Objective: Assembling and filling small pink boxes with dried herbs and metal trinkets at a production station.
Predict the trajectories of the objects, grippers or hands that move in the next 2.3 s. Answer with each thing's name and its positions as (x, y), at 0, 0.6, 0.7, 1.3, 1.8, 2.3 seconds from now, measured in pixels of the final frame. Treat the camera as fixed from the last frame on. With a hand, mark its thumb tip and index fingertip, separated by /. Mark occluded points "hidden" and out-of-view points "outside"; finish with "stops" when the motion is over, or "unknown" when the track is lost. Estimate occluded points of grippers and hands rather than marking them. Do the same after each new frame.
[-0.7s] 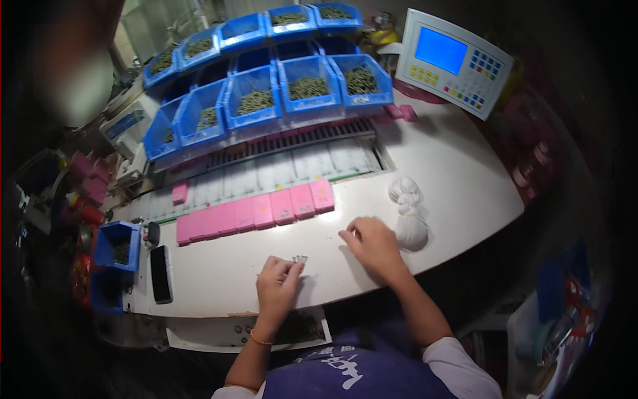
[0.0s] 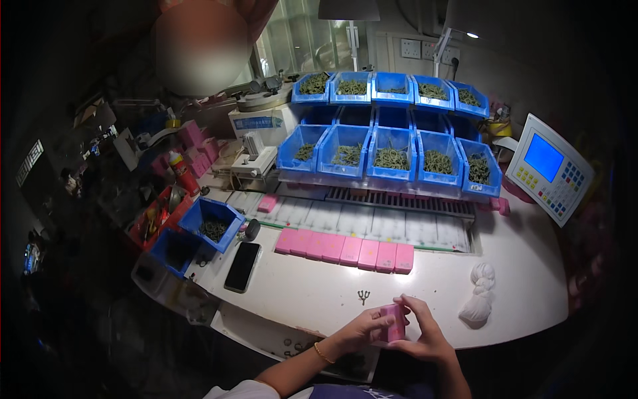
small pink box: (394, 322) (394, 322) (397, 323) (404, 317) (401, 321) (419, 310)
left hand: (392, 316)/(405, 312) (390, 335)/(400, 310) (394, 334)/(402, 310) unknown
right hand: (390, 345)/(400, 301) (399, 325)/(388, 312) (402, 326)/(393, 309) (402, 327)/(411, 302) (397, 332)/(408, 305) (412, 317)/(428, 294)

